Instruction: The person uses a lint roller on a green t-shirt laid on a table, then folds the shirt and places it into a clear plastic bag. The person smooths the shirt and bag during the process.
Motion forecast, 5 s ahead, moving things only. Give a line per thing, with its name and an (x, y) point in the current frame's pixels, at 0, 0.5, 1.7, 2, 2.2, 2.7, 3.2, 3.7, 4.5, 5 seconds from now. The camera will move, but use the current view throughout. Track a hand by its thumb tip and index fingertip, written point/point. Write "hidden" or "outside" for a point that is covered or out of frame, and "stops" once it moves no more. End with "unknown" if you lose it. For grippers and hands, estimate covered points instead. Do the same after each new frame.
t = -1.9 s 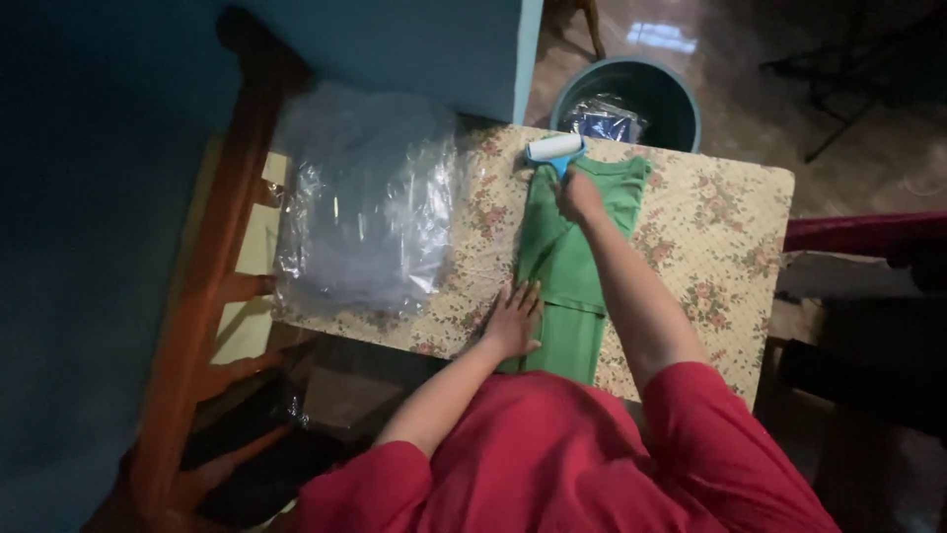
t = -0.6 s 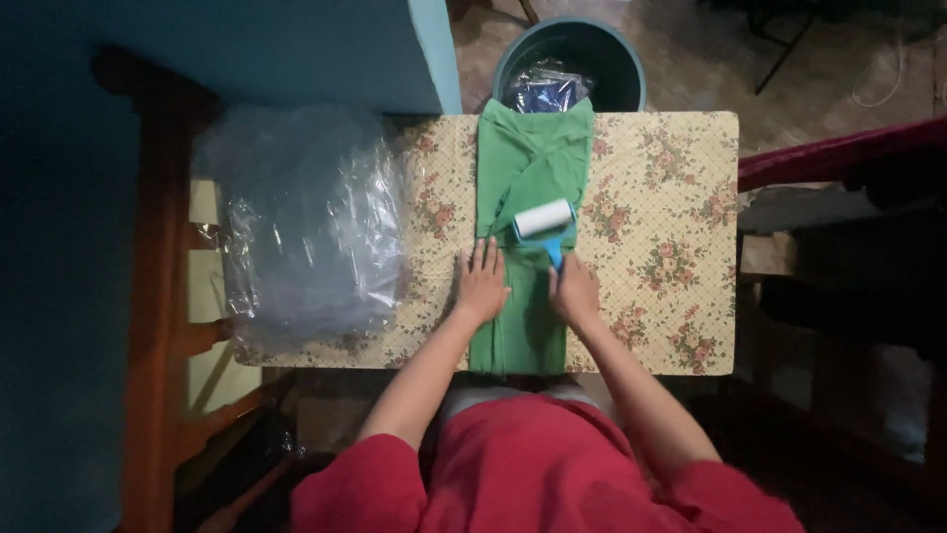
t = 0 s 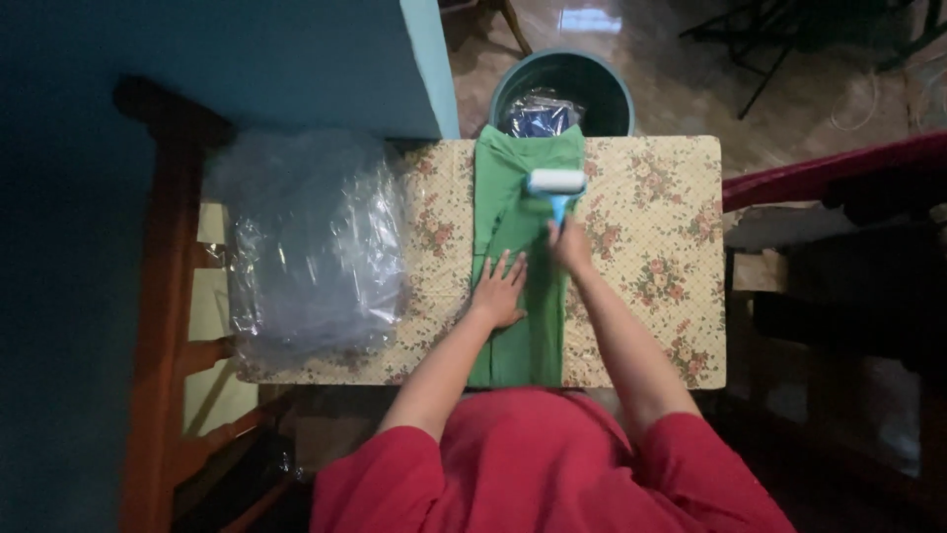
blue and white lint roller: (558, 192) (535, 260) (534, 239) (534, 225) (535, 191) (591, 239) (613, 255) (611, 258) (611, 260) (589, 262)
left hand: (524, 315)/(524, 267) (520, 314)/(526, 271) (519, 312)/(510, 279) (523, 296)/(514, 260) (524, 264)/(515, 227) (519, 323)/(510, 288) (503, 343)/(496, 309) (497, 324)/(495, 325) (492, 342)/(492, 346) (495, 362)/(490, 368)
right hand: (549, 223)/(560, 223) (520, 290)/(538, 286) (533, 279)/(542, 270) (533, 262)/(542, 244) (534, 225)/(544, 209) (583, 273)/(593, 260) (593, 292)/(619, 277) (553, 340)/(562, 338) (587, 333)/(601, 325) (579, 304)/(587, 299)

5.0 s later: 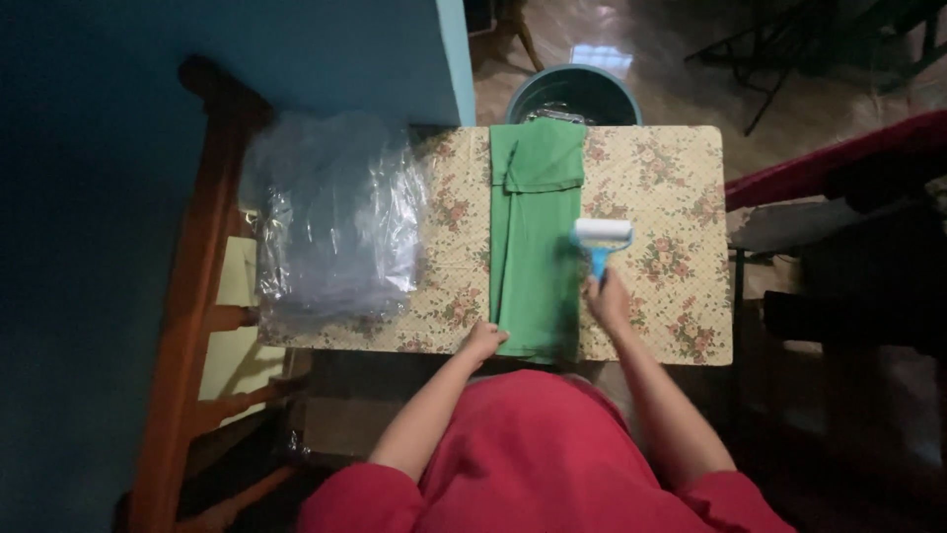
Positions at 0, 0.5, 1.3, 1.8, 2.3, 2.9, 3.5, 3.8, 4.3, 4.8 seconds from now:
blue and white lint roller: (601, 243) (522, 203) (568, 200) (567, 219) (516, 258) (528, 170) (532, 140) (543, 148) (638, 224) (637, 230)
green t-shirt: (537, 241) (539, 244) (534, 239) (534, 239) (537, 230) (535, 231) (541, 222) (541, 220) (530, 220) (528, 221)
left hand: (507, 336)/(503, 342) (513, 338)/(506, 333) (505, 345)/(523, 311) (505, 346)/(523, 312) (507, 345)/(514, 324) (514, 313)/(511, 280) (518, 274)/(513, 239) (521, 291)/(516, 260) (506, 305)/(498, 287) (496, 297)/(495, 294)
right hand: (590, 277)/(599, 274) (515, 231)/(523, 229) (551, 219)/(559, 223) (563, 245)/(570, 260) (520, 291)/(526, 291) (542, 204)/(550, 199) (544, 169)/(553, 160) (554, 182)/(565, 166) (631, 256)/(648, 250) (565, 303)/(555, 297)

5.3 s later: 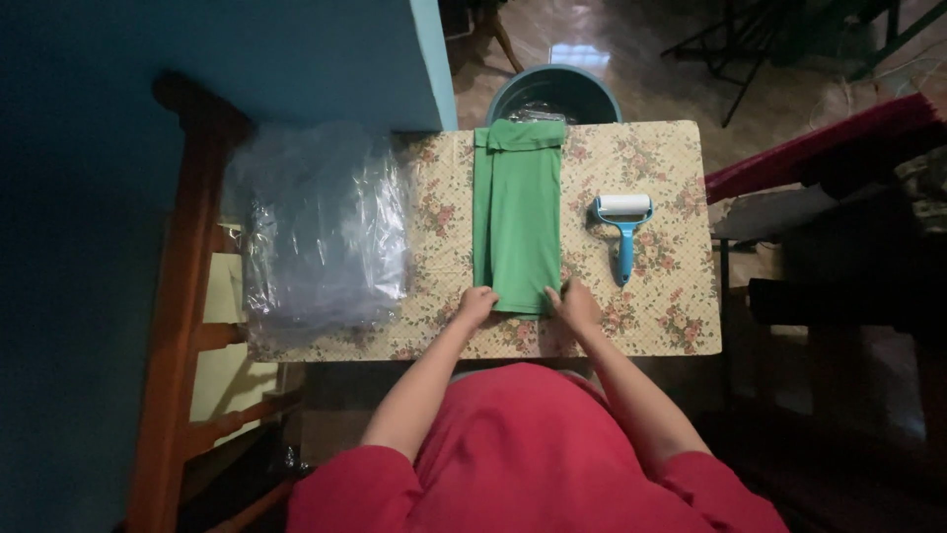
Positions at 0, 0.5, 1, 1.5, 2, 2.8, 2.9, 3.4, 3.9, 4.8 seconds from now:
blue and white lint roller: (626, 224) (626, 224) (626, 218) (512, 255) (509, 274) (530, 300) (538, 268) (543, 274) (598, 185) (628, 205)
left hand: (499, 296)/(502, 297) (507, 299)/(497, 287) (503, 314)/(502, 325) (498, 307)/(470, 275) (500, 311)/(459, 264) (490, 313)/(475, 256) (500, 311)/(488, 254) (503, 320)/(519, 300) (496, 310)/(520, 296) (496, 325)/(505, 318)
right hand: (546, 288)/(563, 291) (572, 290)/(572, 294) (618, 243)/(639, 235) (513, 286)/(524, 282) (514, 316)/(519, 292) (533, 335)/(542, 329) (537, 300)/(544, 299) (539, 307)/(548, 298) (592, 219)/(601, 216) (558, 315)/(545, 311)

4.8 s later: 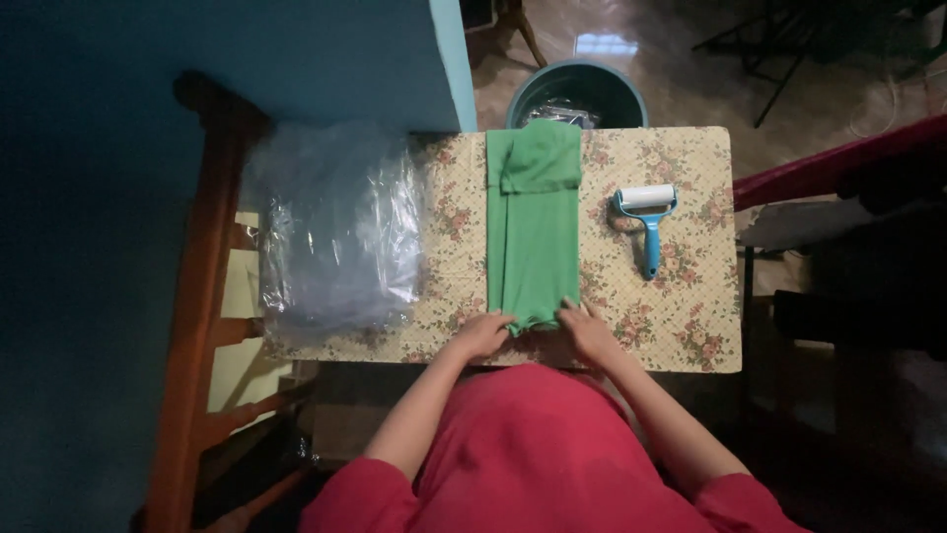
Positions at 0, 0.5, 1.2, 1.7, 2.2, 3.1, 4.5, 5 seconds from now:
blue and white lint roller: (648, 216) (648, 216) (648, 216) (648, 216) (648, 216) (605, 220) (497, 159) (521, 233)
green t-shirt: (534, 230) (533, 248) (530, 219) (528, 191) (531, 207) stops
left hand: (505, 331)/(515, 323) (503, 364)/(515, 355) (518, 206)/(513, 204) (508, 212)/(505, 184) (498, 287)/(485, 265) (542, 330)/(550, 289) (508, 326)/(511, 291) (508, 342)/(506, 321)
right hand: (570, 324)/(556, 318) (545, 375)/(550, 365) (585, 218)/(573, 209) (537, 172)/(555, 166) (560, 279)/(582, 258) (598, 265)/(610, 258) (493, 196)/(504, 183) (518, 274)/(527, 266)

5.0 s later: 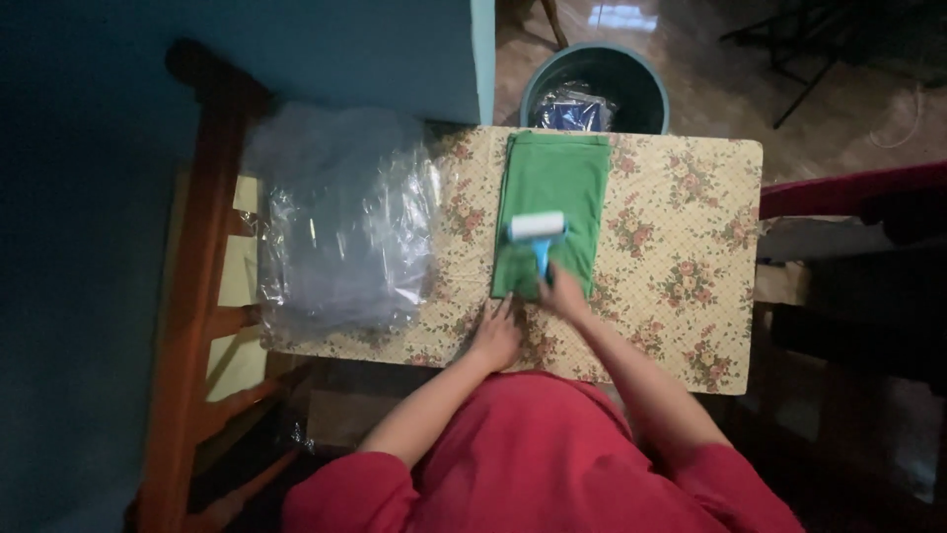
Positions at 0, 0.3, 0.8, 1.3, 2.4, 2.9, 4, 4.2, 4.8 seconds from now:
blue and white lint roller: (539, 237) (555, 180) (547, 235) (567, 211) (534, 241) (604, 166) (656, 260) stops
green t-shirt: (550, 215) (550, 220) (553, 216) (549, 216) (551, 215) (550, 216) (539, 255) (536, 243) (539, 236)
left hand: (518, 351)/(517, 327) (525, 350)/(528, 314) (518, 345)/(526, 319) (544, 338)/(546, 318) (525, 340)/(519, 324) (517, 312)/(530, 280) (492, 260)/(505, 279) (478, 228)/(483, 242) (497, 264)/(483, 232)
right hand: (533, 281)/(542, 271) (537, 220)/(550, 216) (541, 276)/(551, 262) (556, 256)/(568, 242) (530, 285)/(540, 272) (595, 208)/(605, 201) (557, 324)/(556, 321) (572, 250)/(571, 240) (546, 287)/(558, 257)

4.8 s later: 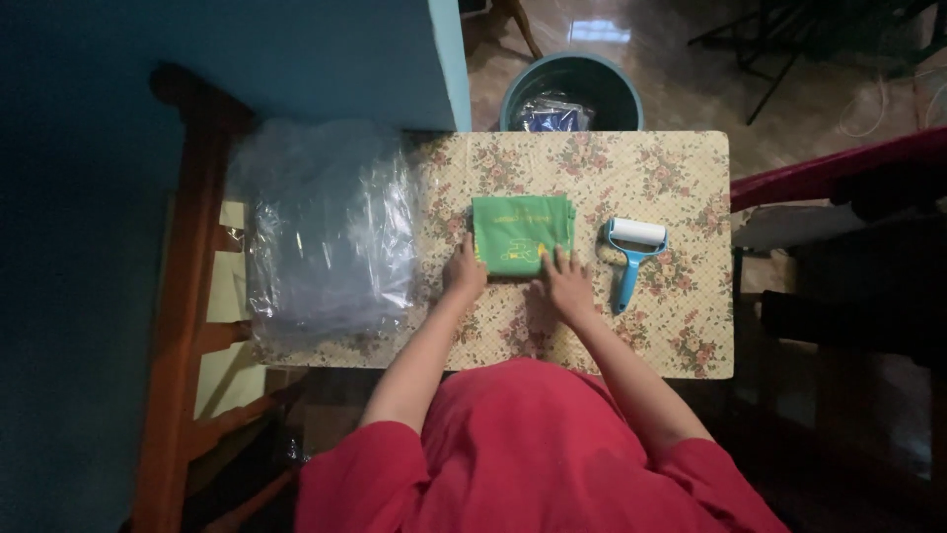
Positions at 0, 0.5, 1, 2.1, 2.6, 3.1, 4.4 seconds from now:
blue and white lint roller: (635, 250) (628, 237) (507, 213) (556, 255) (517, 258) (610, 216) (646, 262)
green t-shirt: (522, 235) (524, 235) (528, 238) (522, 235) (523, 233) (522, 231) (536, 275)
left hand: (484, 265)/(469, 235) (515, 319)/(523, 284) (513, 322)/(504, 314) (530, 336)/(540, 290) (522, 329)/(518, 303) (526, 280)/(530, 263) (498, 290)/(484, 271)
right hand: (533, 285)/(542, 255) (601, 274)/(621, 260) (510, 249)/(520, 242) (538, 292)/(555, 288) (518, 290)/(532, 275) (601, 250)/(616, 237) (549, 289)/(563, 260)

